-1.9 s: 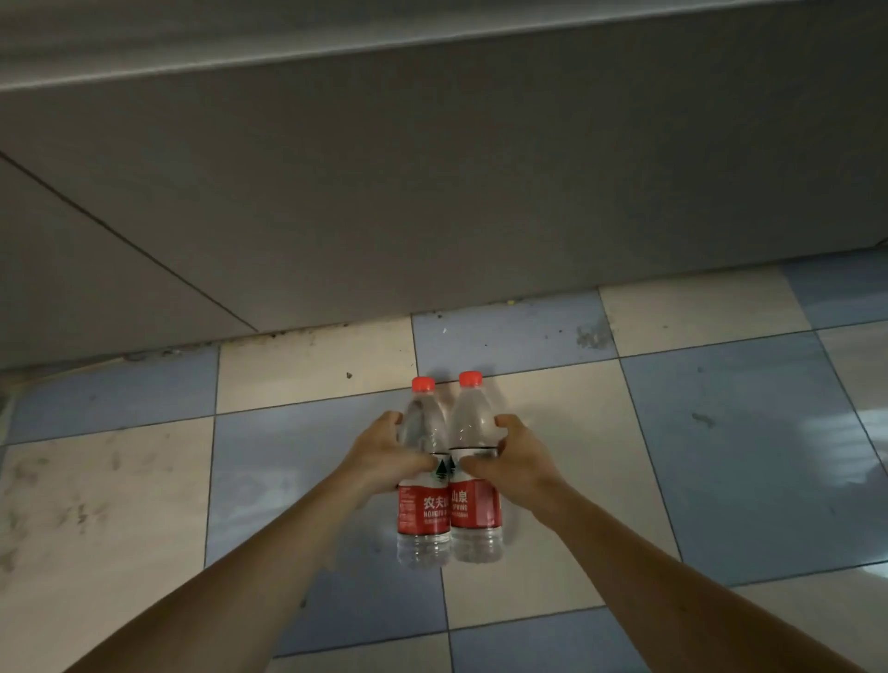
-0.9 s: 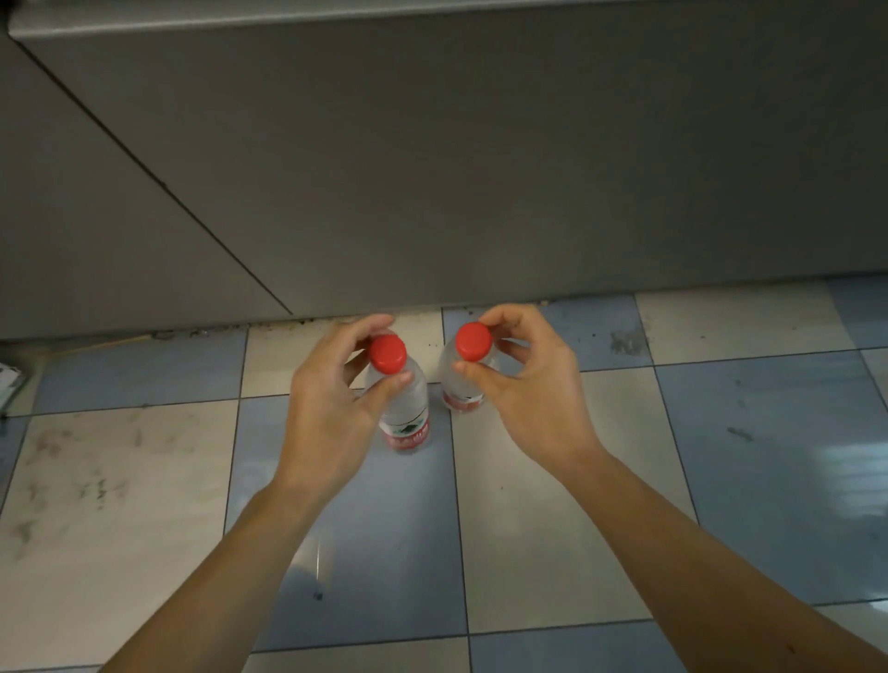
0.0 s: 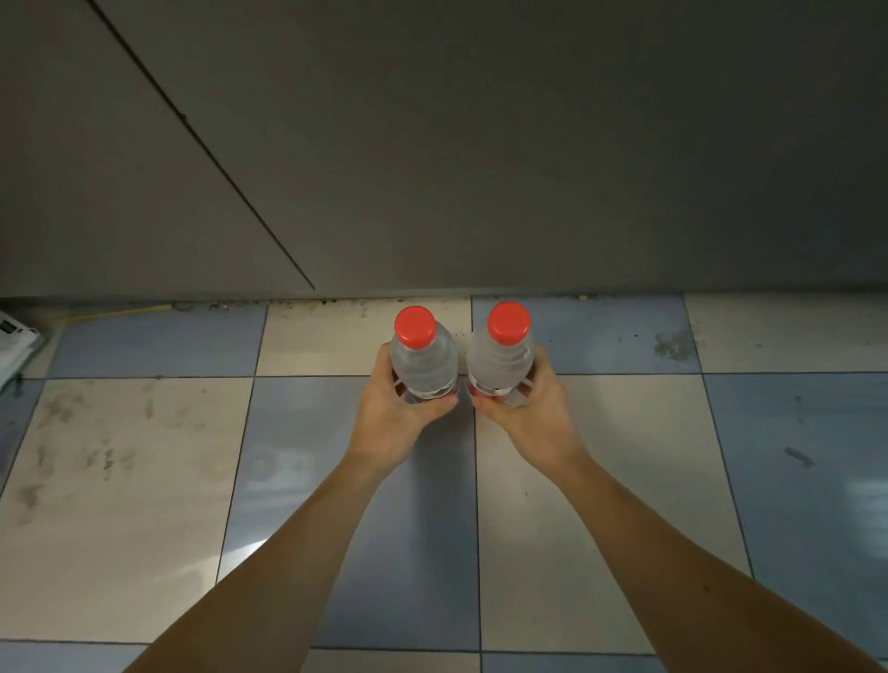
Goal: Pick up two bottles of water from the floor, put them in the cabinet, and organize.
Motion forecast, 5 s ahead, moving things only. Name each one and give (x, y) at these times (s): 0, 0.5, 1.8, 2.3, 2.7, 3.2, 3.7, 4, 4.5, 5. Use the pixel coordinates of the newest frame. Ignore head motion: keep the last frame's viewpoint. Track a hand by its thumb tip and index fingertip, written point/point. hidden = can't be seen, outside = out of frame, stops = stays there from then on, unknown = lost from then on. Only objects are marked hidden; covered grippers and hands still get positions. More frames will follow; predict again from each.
red-capped water bottle: (425, 358) (160, 263) hidden hidden hidden hidden hidden hidden hidden hidden
left hand: (459, 399)/(422, 342) (302, 358)/(208, 256) unknown
right hand: (471, 398)/(502, 344) (384, 375)/(473, 229) unknown

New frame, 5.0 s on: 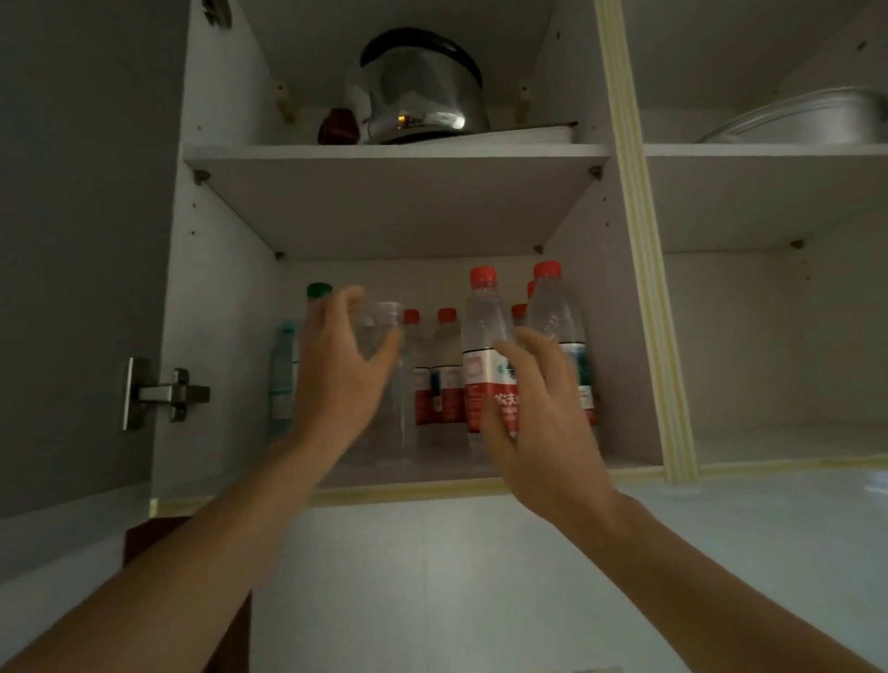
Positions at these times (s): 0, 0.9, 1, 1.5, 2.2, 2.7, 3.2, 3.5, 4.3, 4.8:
red-capped water bottle: (488, 364) (488, 364) (488, 364) (488, 364) (488, 364) (488, 364) (489, 368) (487, 367) (378, 375) (365, 375)
red-capped water bottle: (561, 354) (561, 354) (561, 354) (561, 354) (561, 354) (561, 354) (553, 362) (544, 363) (443, 370) (419, 372)
green-capped water bottle with green label: (314, 364) (277, 380) (273, 381) (263, 380) stops
clear unlabeled bottle with white cap: (390, 384) (362, 387) (354, 389) (318, 390) stops
left hand: (399, 327)/(363, 288) (308, 408)/(305, 317) (302, 409)/(297, 318) (290, 407)/(288, 316) (285, 405)/(283, 316) (352, 331)/(317, 293) (515, 373)/(468, 309) (515, 386)/(468, 307) (405, 406)/(398, 312) (383, 403)/(387, 322)
right hand: (478, 399)/(491, 346) (348, 412)/(381, 351) (341, 412)/(374, 352) (305, 416)/(338, 356) (291, 417)/(323, 351) (380, 351)/(383, 328) (542, 376)/(580, 345) (529, 386)/(564, 353) (426, 408)/(449, 374) (406, 409)/(431, 383)

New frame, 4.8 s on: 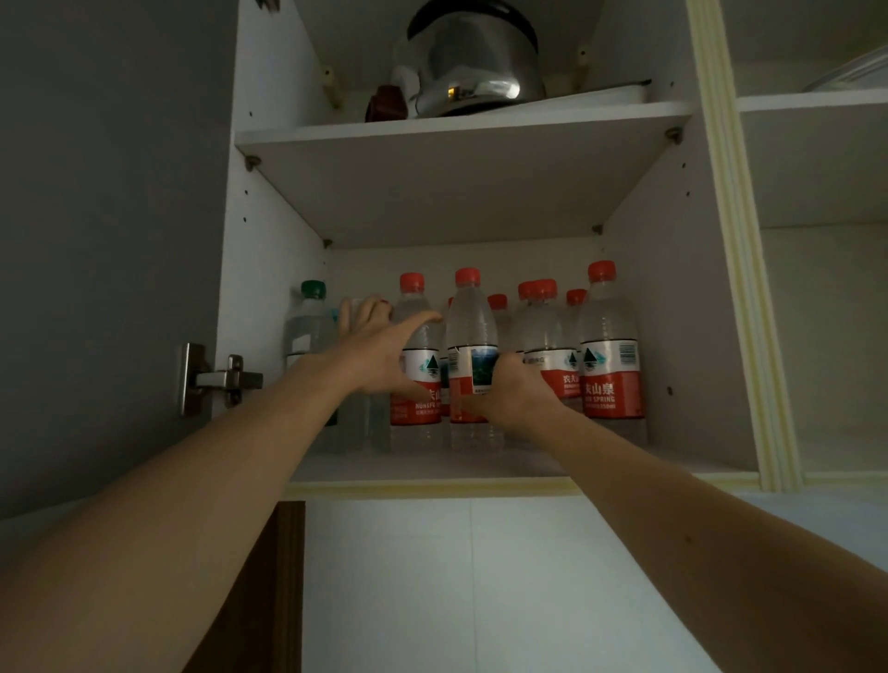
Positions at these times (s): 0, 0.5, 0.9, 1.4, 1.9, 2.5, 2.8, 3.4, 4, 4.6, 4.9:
red-capped water bottle with narrow label: (551, 364) (551, 364) (551, 364) (551, 364) (551, 364) (559, 364) (544, 361) (364, 364) (351, 365) stops
red-capped water bottle: (609, 355) (609, 355) (609, 355) (609, 355) (609, 355) (614, 351) (604, 352) (444, 357) (422, 359) stops
red-capped water bottle: hidden hidden hidden hidden hidden hidden hidden (540, 362) (540, 362) (534, 360) (518, 360)
left hand: (434, 392)/(438, 309) (428, 391)/(428, 304) (430, 391)/(425, 302) (432, 386)/(423, 301) (562, 335)/(519, 274) (587, 368)/(546, 323) (572, 364)/(532, 315) (394, 372)/(355, 320) (429, 377)/(381, 306) (459, 402)/(421, 312) (457, 400)/(422, 312)
right hand: (458, 399)/(484, 372) (447, 397)/(463, 381) (443, 399)/(463, 375) (444, 399)/(463, 377) (600, 360)/(627, 322) (603, 404)/(636, 340) (580, 396)/(606, 358) (422, 409)/(436, 370) (519, 336)/(520, 343) (517, 385)/(543, 358) (506, 385)/(525, 356)

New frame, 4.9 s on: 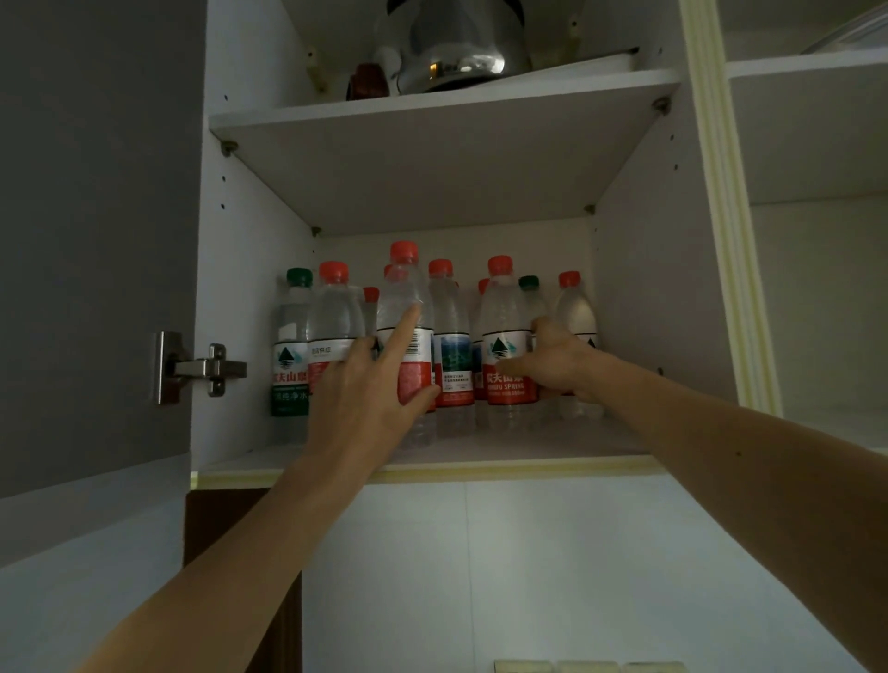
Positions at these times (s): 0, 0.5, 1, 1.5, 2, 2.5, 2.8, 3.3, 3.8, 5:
red-capped water bottle with narrow label: (336, 352) (336, 352) (336, 352) (334, 354) (413, 344) (548, 345) (539, 344) (545, 346) (550, 348) (555, 354)
red-capped water bottle: (405, 344) (405, 344) (405, 344) (401, 346) (476, 335) (602, 332) (604, 331) (600, 334) (599, 338) (607, 343)
left hand: (440, 385)/(403, 296) (439, 384)/(401, 297) (439, 383)/(401, 298) (348, 352)/(307, 327) (441, 360)/(403, 314) (578, 368)/(554, 271) (563, 408)/(561, 282) (557, 415)/(557, 282) (563, 410)/(559, 285) (526, 359)/(523, 375)
right hand: (494, 369)/(515, 340) (480, 368)/(504, 341) (476, 370)/(498, 356) (382, 383)/(417, 339) (452, 390)/(486, 338) (582, 384)/(620, 333) (595, 396)/(613, 264) (629, 399)/(587, 273) (620, 390)/(596, 286) (639, 410)/(623, 412)

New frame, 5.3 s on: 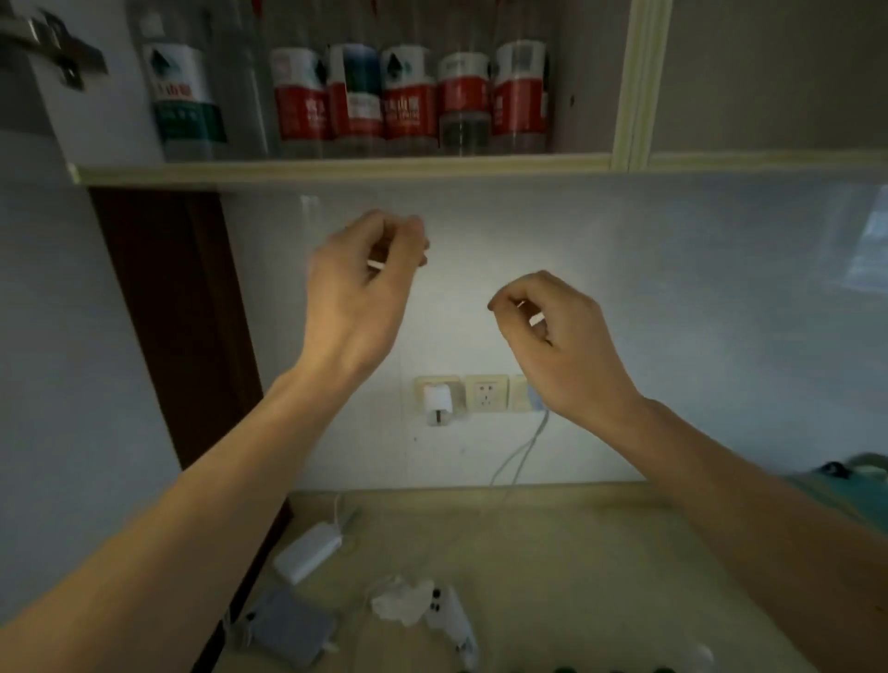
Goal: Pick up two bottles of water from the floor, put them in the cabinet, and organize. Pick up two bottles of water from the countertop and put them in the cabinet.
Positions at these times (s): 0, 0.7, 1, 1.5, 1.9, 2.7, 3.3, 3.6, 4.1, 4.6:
green-capped water bottle with green label: hidden outside outside (480, 672) (524, 557) (532, 563) (523, 572) (528, 545) (606, 381) outside
green-capped Wahaha bottle with red and white label: hidden outside outside outside (576, 555) (582, 569) (580, 576) (591, 555) (733, 403) outside
left hand: (412, 218)/(427, 244) (473, 662)/(455, 661) outside (469, 559)/(473, 551) (522, 524)/(517, 498) (546, 560)/(523, 517) (543, 606)/(507, 566) (550, 579)/(509, 536) (606, 427)/(555, 366) (831, 44)/outside
right hand: (503, 303)/(489, 315) (504, 659)/(507, 641) outside (514, 579)/(511, 580) (557, 525)/(552, 503) (563, 595)/(582, 545) (560, 621)/(569, 570) (571, 604)/(585, 562) (652, 441)/(689, 390) outside

